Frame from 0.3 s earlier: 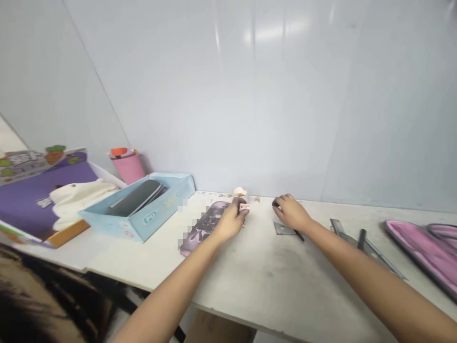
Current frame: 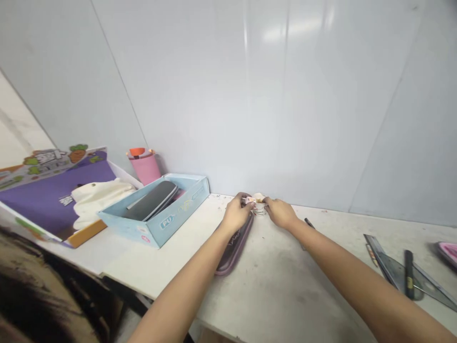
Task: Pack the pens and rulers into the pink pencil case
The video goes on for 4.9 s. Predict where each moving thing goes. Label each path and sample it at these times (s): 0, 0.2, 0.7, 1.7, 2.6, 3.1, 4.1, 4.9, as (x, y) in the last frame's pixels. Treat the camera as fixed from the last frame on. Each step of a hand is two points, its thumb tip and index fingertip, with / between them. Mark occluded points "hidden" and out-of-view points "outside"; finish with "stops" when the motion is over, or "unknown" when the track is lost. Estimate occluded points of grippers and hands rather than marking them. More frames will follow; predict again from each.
small white eraser: (249, 201) (251, 185) (304, 195) outside outside hidden hidden hidden
thin tan pencil: (372, 255) (372, 255) (372, 255) (372, 255) (372, 255) (375, 251) (382, 242) outside
left hand: (253, 203)/(251, 198) (254, 189)/(255, 184) (261, 207)/(263, 203) outside outside outside (389, 246)/(385, 245) outside
right hand: (267, 207)/(265, 202) (269, 210)/(268, 209) (277, 216)/(273, 214) outside outside outside (398, 246)/(393, 245) outside

